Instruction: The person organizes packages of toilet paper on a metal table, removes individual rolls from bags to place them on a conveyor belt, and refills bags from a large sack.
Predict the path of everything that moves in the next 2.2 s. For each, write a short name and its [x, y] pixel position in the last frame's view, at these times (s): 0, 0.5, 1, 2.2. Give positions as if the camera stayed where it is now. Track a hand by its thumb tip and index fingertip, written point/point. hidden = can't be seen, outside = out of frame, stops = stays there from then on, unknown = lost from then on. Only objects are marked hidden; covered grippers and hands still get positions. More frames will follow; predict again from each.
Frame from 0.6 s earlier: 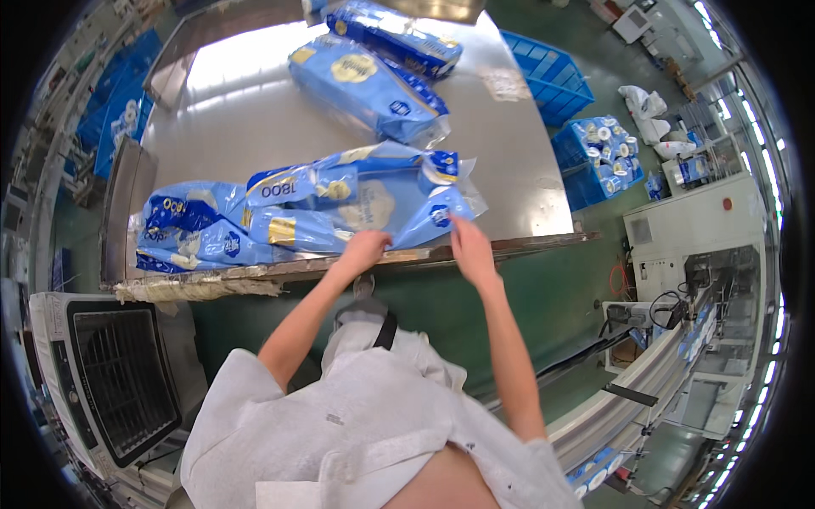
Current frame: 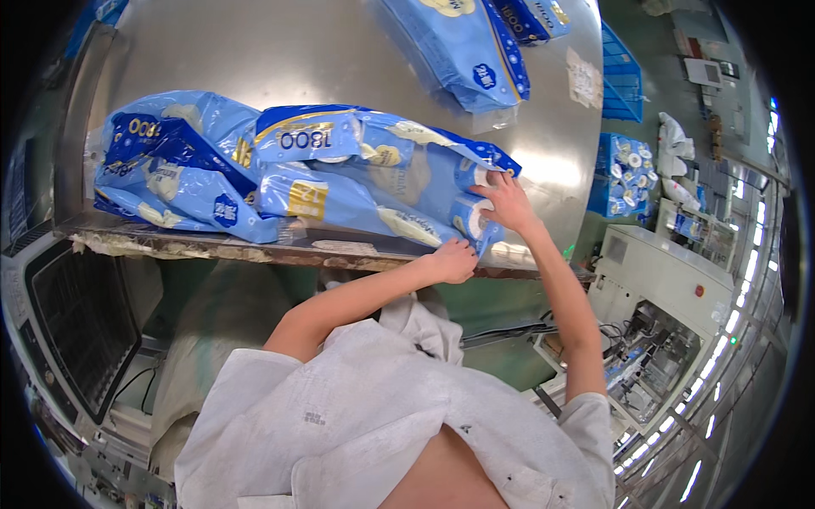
torn blue toilet paper bag: [382, 176] [379, 178] [407, 173] hidden
blue-wrapped toilet paper roll: hidden [281, 190] [286, 169] [407, 479]
blue-wrapped toilet paper roll: [474, 220] [443, 211] [418, 203] [368, 479]
blue-wrapped toilet paper roll: [479, 177] [466, 181] [455, 194] [341, 487]
left hand: [471, 276]/[467, 263] [306, 237]/[299, 230] [290, 195]/[277, 154] [398, 473]/[407, 488]
right hand: [488, 216]/[474, 191] [455, 217]/[458, 196] [420, 205]/[435, 189] [364, 483]/[351, 486]

